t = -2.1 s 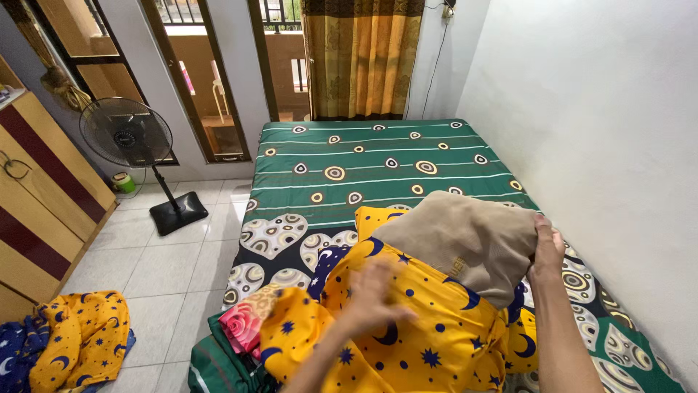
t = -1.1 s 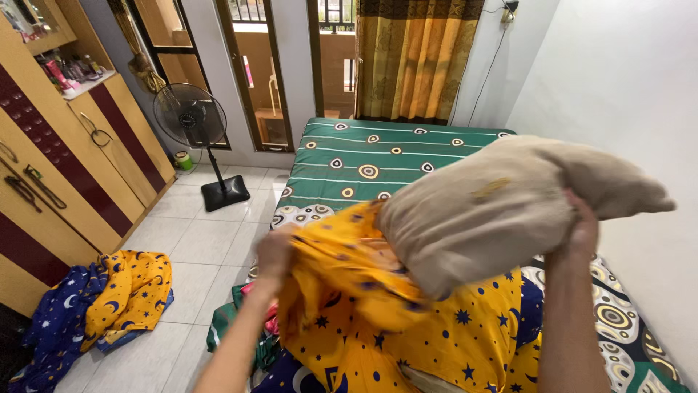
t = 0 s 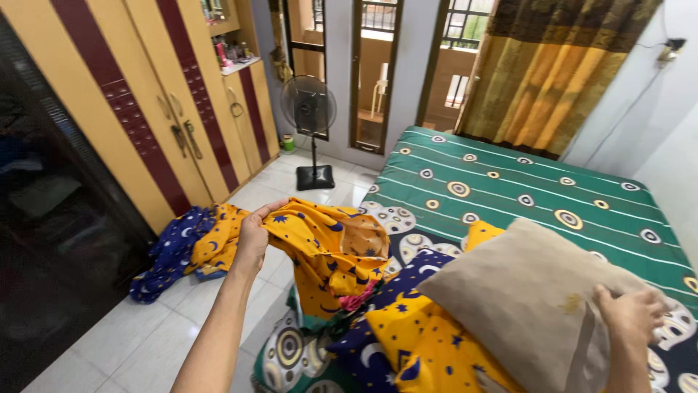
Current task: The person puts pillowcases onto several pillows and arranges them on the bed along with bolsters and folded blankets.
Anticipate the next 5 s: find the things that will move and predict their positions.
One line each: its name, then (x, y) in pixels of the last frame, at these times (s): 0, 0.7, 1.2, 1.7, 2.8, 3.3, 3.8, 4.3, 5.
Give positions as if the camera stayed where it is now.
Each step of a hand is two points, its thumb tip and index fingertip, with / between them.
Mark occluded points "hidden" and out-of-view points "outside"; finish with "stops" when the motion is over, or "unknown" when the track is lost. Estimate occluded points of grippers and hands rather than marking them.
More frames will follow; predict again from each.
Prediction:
yellow moon-and-star pillowcase: (327, 249) (187, 315) (256, 315) (244, 287) (205, 223) stops
pink leopard-print pillowcase: (354, 298) (354, 298) (354, 298) (354, 298) (354, 298) (354, 298) (346, 281) (325, 264) (303, 210)
left hand: (275, 227)/(288, 201) (184, 275)/(205, 247) (105, 266)/(115, 236) (83, 212)/(80, 194) (112, 159)/(113, 146) (191, 165)/(198, 154) (253, 206)/(262, 195) (288, 238)/(300, 224) (276, 189)/(290, 189)
right hand: (593, 285)/(665, 287) (202, 289)/(210, 249) (238, 267)/(237, 262) (224, 241)/(228, 239) (185, 175)/(196, 164) (279, 214)/(290, 205) (335, 289)/(340, 289) (336, 248)/(337, 249) (333, 257)/(348, 251)

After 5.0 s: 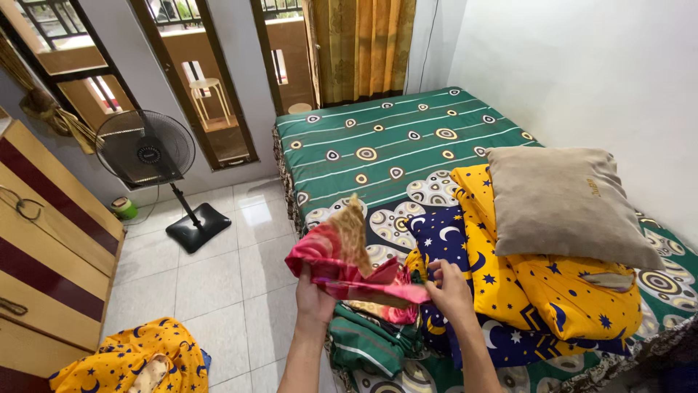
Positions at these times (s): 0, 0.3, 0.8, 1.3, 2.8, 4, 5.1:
pink leopard-print pillowcase: (344, 262) (336, 262) (364, 301) (393, 309) (495, 336) outside (490, 274)
left hand: (304, 260)/(320, 250) (305, 256)/(325, 248) (294, 248)/(304, 240) (355, 296)/(366, 285) (536, 250)/(537, 221) outside (499, 184)/(512, 168)
right hand: (427, 281)/(432, 265) (362, 311)/(366, 289) (443, 248)/(436, 251) (406, 241)/(405, 246) (541, 376)/(505, 373) outside (561, 225)/(556, 212)

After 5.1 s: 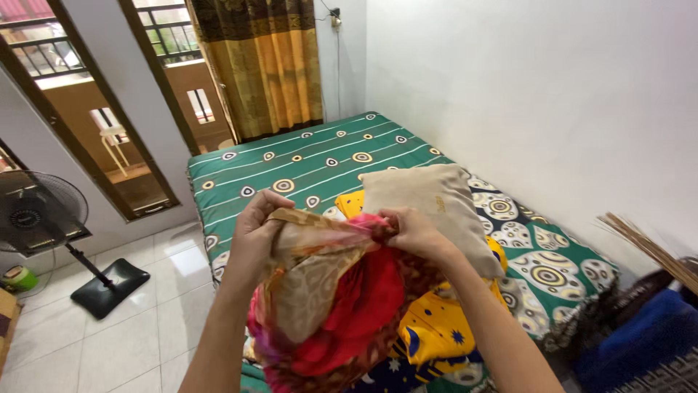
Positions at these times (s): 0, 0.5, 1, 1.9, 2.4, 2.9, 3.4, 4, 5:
beige cushion: (431, 207) (431, 207) (413, 229) (445, 142) (421, 209) (372, 245) (403, 232) (421, 251) (448, 218)
pink leopard-print pillowcase: (333, 300) (336, 265) (316, 245) (323, 262) (337, 261) (349, 187) (396, 158) (415, 187) (423, 161)
left hand: (288, 220)/(295, 204) (300, 241)/(323, 229) (300, 208)/(300, 193) (301, 233)/(299, 199) (338, 182)/(336, 156) (422, 164)/(437, 145) (378, 180)/(384, 163) (362, 201)/(357, 193) (421, 200)/(414, 194)
right hand: (384, 244)/(380, 233) (368, 217)/(357, 205) (407, 189)/(410, 167) (438, 109)/(434, 90) (399, 195)/(385, 181) (425, 171)/(428, 151) (452, 160)/(444, 161) (468, 203)/(473, 193) (431, 174)/(464, 142)

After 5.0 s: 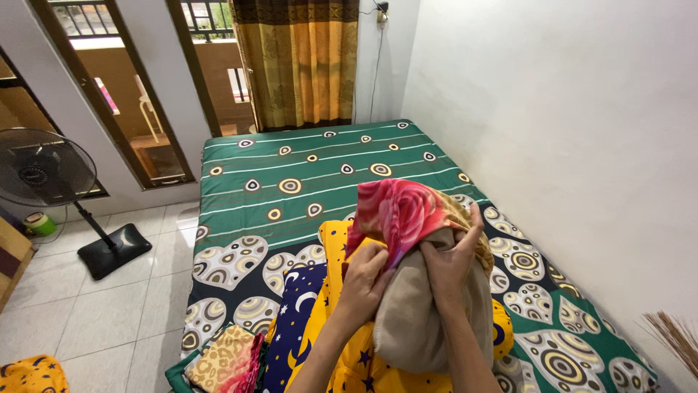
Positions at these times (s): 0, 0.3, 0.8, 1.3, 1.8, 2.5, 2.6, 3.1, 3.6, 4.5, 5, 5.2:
beige cushion: (425, 306) (429, 301) (403, 292) (416, 303) (406, 304) (370, 317) (370, 316) (335, 330) (382, 313) (456, 285) (416, 277) (427, 278)
pink leopard-print pillowcase: (409, 218) (390, 228) (384, 228) (405, 236) (408, 231) (387, 232) (381, 237) (378, 245) (383, 246) (395, 229) (387, 236) (378, 241)
left hand: (394, 271)/(387, 261) (391, 306)/(384, 286) (368, 296)/(343, 252) (357, 281)/(342, 257) (400, 267)/(389, 231) (466, 264)/(458, 258) (453, 255)/(445, 243) (444, 300)/(451, 293) (304, 282)/(307, 278) (371, 276)/(362, 278) (368, 300)/(348, 246) (411, 301)/(408, 250)
right hand: (419, 238)/(472, 204) (422, 217)/(442, 198) (436, 242)/(441, 229) (461, 265)/(471, 253) (452, 278)/(453, 256) (443, 246)/(444, 241) (442, 265)/(442, 239) (441, 261)/(436, 252) (456, 273)/(463, 247) (381, 272)/(391, 246) (457, 268)/(456, 254) (449, 259)/(447, 259)

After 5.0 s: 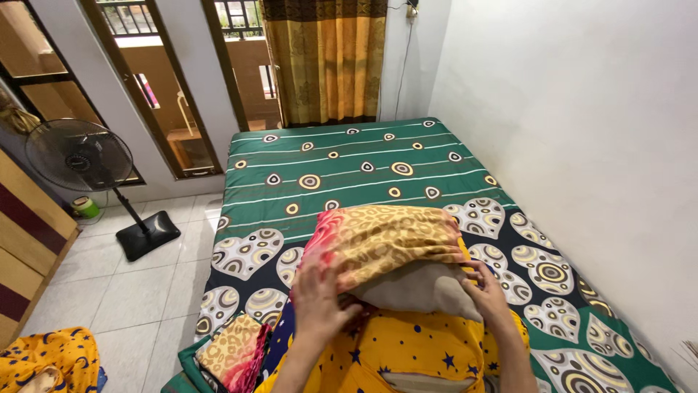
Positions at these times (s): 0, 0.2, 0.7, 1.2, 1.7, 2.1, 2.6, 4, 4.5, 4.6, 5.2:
beige cushion: (414, 288) (427, 290) (430, 293) (386, 299) (403, 236) (421, 166) hidden hidden hidden hidden hidden
pink leopard-print pillowcase: (387, 242) (377, 247) (380, 252) (386, 260) (382, 249) (413, 270) (400, 315) (422, 212) (399, 289) (399, 302) (396, 305)
left hand: (360, 309)/(341, 251) (406, 314)/(404, 259) (411, 300)/(391, 248) (381, 298)/(374, 252) (311, 275)/(296, 244) (251, 224)/(254, 157) (318, 268)/(301, 268) (246, 142)/(234, 129) (322, 198)/(311, 187) (332, 222)/(313, 206) (381, 264)/(367, 242)
right hand: (462, 281)/(463, 266) (454, 271)/(453, 271) (463, 275)/(459, 270) (472, 306)/(463, 314) (439, 259)/(440, 238) (528, 193)/(524, 201) (456, 268)/(461, 281) (653, 135)/(634, 140) (481, 204)/(484, 217) (472, 220)/(480, 228) (435, 261)/(440, 244)

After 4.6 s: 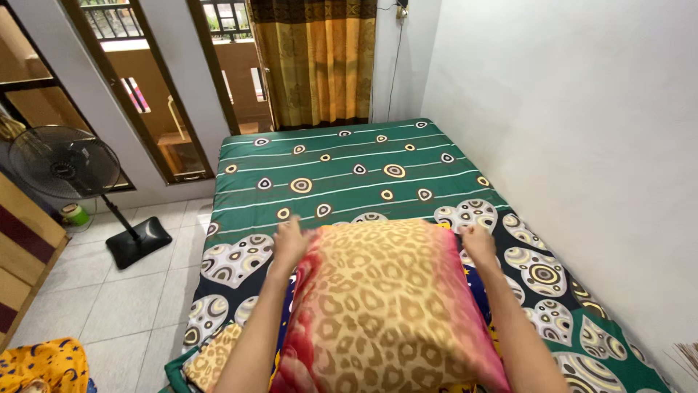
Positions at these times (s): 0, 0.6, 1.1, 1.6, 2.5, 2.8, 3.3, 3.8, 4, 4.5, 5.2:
pink leopard-print pillowcase: (387, 311) (384, 315) (381, 317) (378, 321) (373, 317) (379, 317) (390, 314) (407, 349) (417, 345) (413, 294) (401, 314)
left hand: (317, 231)/(298, 214) (368, 273)/(353, 250) (370, 303)/(354, 275) (297, 354)/(276, 323) (269, 382)/(275, 362) (265, 363)/(275, 353) (308, 337)/(296, 298) (289, 269)/(303, 275) (268, 265)/(275, 257) (253, 178)/(263, 182) (295, 354)/(297, 364)
right hand: (460, 225)/(469, 232) (423, 269)/(428, 250) (425, 293)/(428, 280) (485, 356)/(489, 355) (484, 358)/(483, 361) (484, 364)/(484, 373) (466, 309)/(458, 290) (511, 252)/(499, 257) (538, 236)/(523, 240) (540, 165)/(521, 170) (507, 347)/(494, 339)

